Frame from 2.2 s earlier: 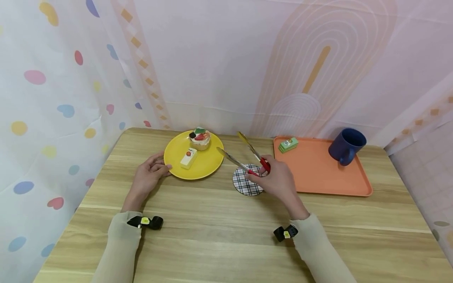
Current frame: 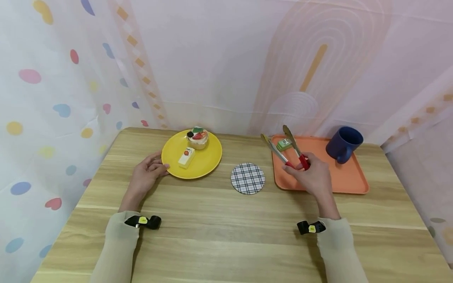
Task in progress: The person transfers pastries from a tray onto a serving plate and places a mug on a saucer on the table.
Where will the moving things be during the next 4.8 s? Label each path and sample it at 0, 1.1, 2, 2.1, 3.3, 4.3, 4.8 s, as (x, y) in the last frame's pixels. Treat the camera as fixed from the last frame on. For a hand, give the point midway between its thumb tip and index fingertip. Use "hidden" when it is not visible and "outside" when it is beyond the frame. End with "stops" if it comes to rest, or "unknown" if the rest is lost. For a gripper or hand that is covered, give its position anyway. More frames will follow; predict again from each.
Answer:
metal tongs with red handles: (294, 160) (303, 162) (304, 165) (304, 165) (302, 165) (295, 165) (290, 166)
green rectangular cake slice: (285, 144) (285, 144) (287, 144) (287, 144) (285, 142) (276, 142) (272, 143)
right hand: (281, 161) (290, 163) (291, 166) (291, 166) (290, 166) (282, 167) (278, 167)

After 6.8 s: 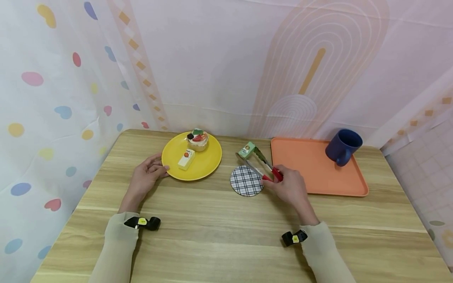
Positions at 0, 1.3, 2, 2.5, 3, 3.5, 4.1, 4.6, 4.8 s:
metal tongs with red handles: (269, 173) (255, 176) (244, 176) (235, 173) (231, 173) (228, 172) (227, 172) (230, 172) (232, 171)
green rectangular cake slice: (246, 150) (232, 154) (220, 155) (211, 154) (207, 155) (203, 155) stops
right hand: (256, 175) (241, 178) (230, 178) (223, 177) (218, 178) (215, 178) (215, 180) (218, 177) (219, 177)

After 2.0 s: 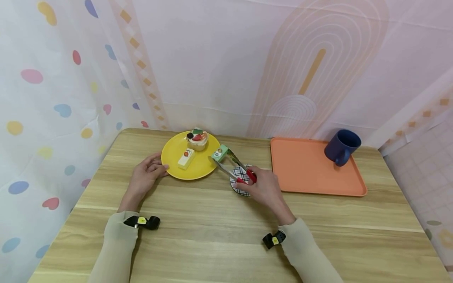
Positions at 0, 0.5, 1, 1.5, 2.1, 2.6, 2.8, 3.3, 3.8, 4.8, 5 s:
metal tongs with red handles: (243, 175) (235, 173) (231, 173) (228, 172) (227, 171) (230, 171) (231, 171) (235, 172) (243, 172) (260, 173) (264, 173)
green rectangular cake slice: (220, 154) (211, 153) (207, 154) (203, 154) stops
right hand: (230, 178) (223, 176) (218, 177) (215, 178) (215, 180) (218, 177) (219, 177) (223, 174) (230, 179) (246, 174) (251, 175)

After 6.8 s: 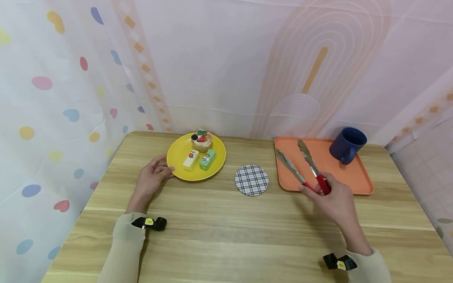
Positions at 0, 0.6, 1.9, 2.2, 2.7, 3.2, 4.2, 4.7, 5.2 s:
metal tongs with red handles: (312, 180) (323, 183) (345, 193) (348, 196) (353, 201) (358, 204) (361, 208) stops
right hand: (297, 182) (308, 183) (327, 194) (331, 197) (337, 202) (344, 202) (347, 210) (347, 206) (348, 197)

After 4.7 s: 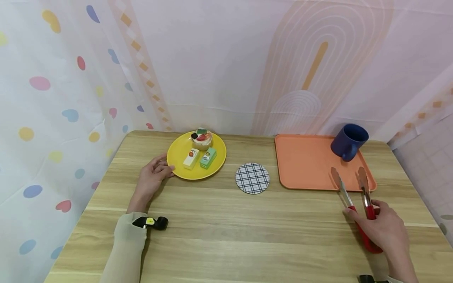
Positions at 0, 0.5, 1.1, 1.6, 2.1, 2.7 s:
left hand: (161, 159) (162, 159) (160, 157) (166, 152) (184, 157) (204, 166)
right hand: (348, 204) (349, 195) (351, 188) (356, 180) (356, 170) (351, 159)

